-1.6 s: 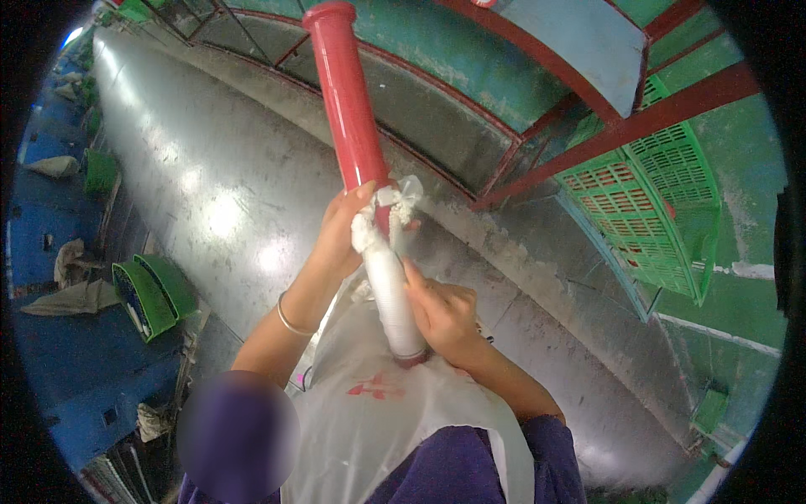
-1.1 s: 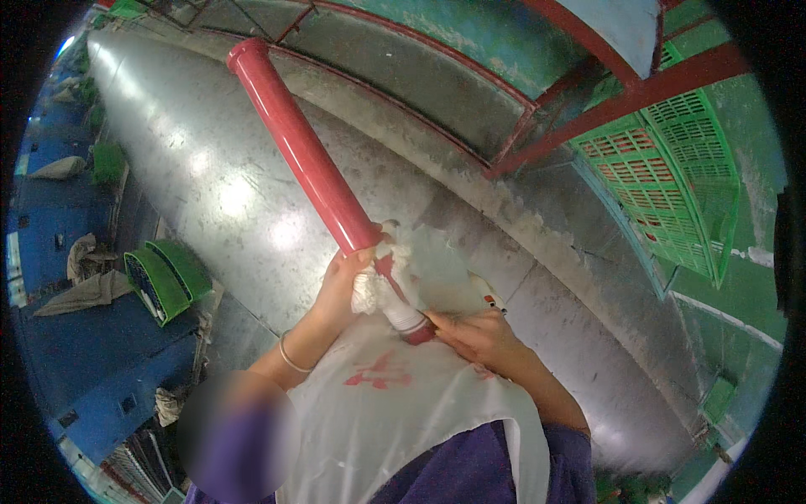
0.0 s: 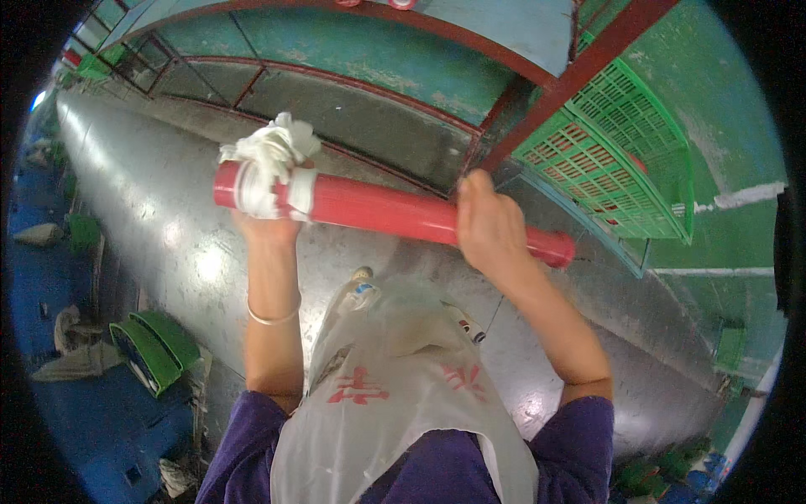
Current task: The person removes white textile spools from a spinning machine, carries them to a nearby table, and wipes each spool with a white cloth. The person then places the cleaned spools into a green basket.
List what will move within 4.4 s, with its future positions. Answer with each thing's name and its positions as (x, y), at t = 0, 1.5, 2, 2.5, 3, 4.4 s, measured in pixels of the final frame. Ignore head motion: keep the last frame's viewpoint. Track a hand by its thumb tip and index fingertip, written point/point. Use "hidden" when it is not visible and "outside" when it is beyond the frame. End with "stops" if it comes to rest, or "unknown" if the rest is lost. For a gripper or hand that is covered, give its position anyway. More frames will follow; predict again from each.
red plastic spool tube: (393, 213) (479, 244) (706, 140) hidden hidden hidden
red plastic spool tube: (403, 4) (403, 4) (403, 4) outside (431, 62) (403, 174)
bundle of white yarn: (270, 170) (422, 58) (364, 285) hidden hidden hidden
bundle of white yarn: hidden outside outside outside (427, 58) (407, 210)
small thin metal blade: hidden hidden (775, 207) hidden hidden (421, 121)
left hand: (230, 156)/(261, 139) (420, 53)/(410, 42) (368, 287)/(372, 289) (351, 319)/(348, 307) (325, 214)/(328, 193) (394, 66)/(410, 79)
right hand: (461, 189)/(470, 191) (500, 294)/(483, 300) (760, 200)/(747, 179) outside (471, 187)/(460, 192) (429, 174)/(428, 138)

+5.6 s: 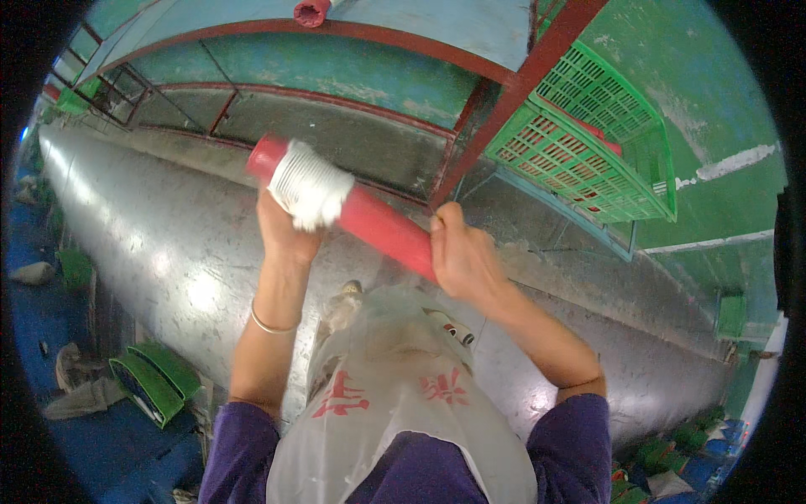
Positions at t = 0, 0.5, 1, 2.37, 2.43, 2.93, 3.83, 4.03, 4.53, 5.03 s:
red plastic spool tube: (397, 236) (398, 261) (448, 237) (486, 256) (498, 252) (659, 85) hidden hidden hidden hidden
red plastic spool tube: (312, 11) (312, 11) (312, 11) (312, 11) (312, 11) (312, 11) outside outside outside (65, 77)
bundle of white yarn: (309, 185) (313, 171) (376, 122) (372, 33) (351, 31) hidden hidden hidden hidden hidden
bundle of white yarn: outside outside outside outside outside outside outside outside outside (82, 104)
small thin metal blade: hidden hidden hidden hidden hidden (453, 70) outside outside outside hidden
left hand: (276, 162)/(308, 154) (312, 154)/(318, 153) (390, 107)/(384, 103) (389, 18)/(377, 9) (356, 27)/(358, 23) (356, 312)/(355, 308) (344, 322)/(349, 320) (301, 307)/(306, 291) (277, 156)/(265, 131) unknown
right hand: (435, 227)/(446, 221) (408, 255)/(417, 253) (449, 228)/(432, 240) (513, 286)/(499, 286) (539, 280)/(531, 275) (485, 74)/(484, 66) outside outside outside unknown

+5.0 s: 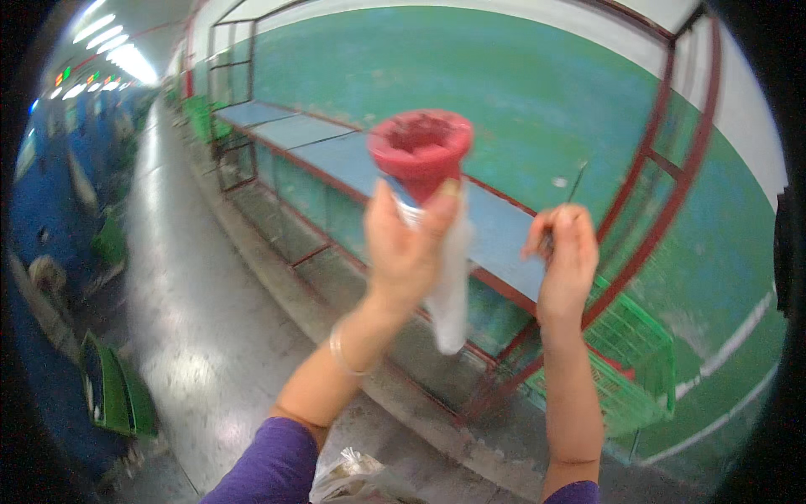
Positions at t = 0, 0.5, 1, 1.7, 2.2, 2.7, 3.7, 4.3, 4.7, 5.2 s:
red plastic spool tube: (437, 239) (551, 457) (574, 485) (565, 395) (571, 416) (560, 422) (589, 502) outside outside (609, 465)
bundle of white yarn: (443, 271) (545, 463) (562, 495) (528, 423) (514, 434) (500, 442) (640, 432) (632, 454) (626, 424) (629, 387)
small thin metal blade: (576, 185) (631, 392) (614, 468) outside hidden hidden hidden hidden hidden hidden
left hand: (458, 198)/(441, 174) (615, 347)/(619, 372) (641, 431)/(635, 441) (564, 422)/(565, 404) (551, 439)/(556, 417) (536, 443)/(534, 431) (645, 429)/(646, 430) (644, 444)/(643, 448) (637, 409)/(636, 407) (633, 386)/(631, 383)
right hand: (561, 215)/(540, 227) (611, 421)/(629, 398) (587, 493)/(609, 478) outside outside outside outside outside outside outside/(588, 488)

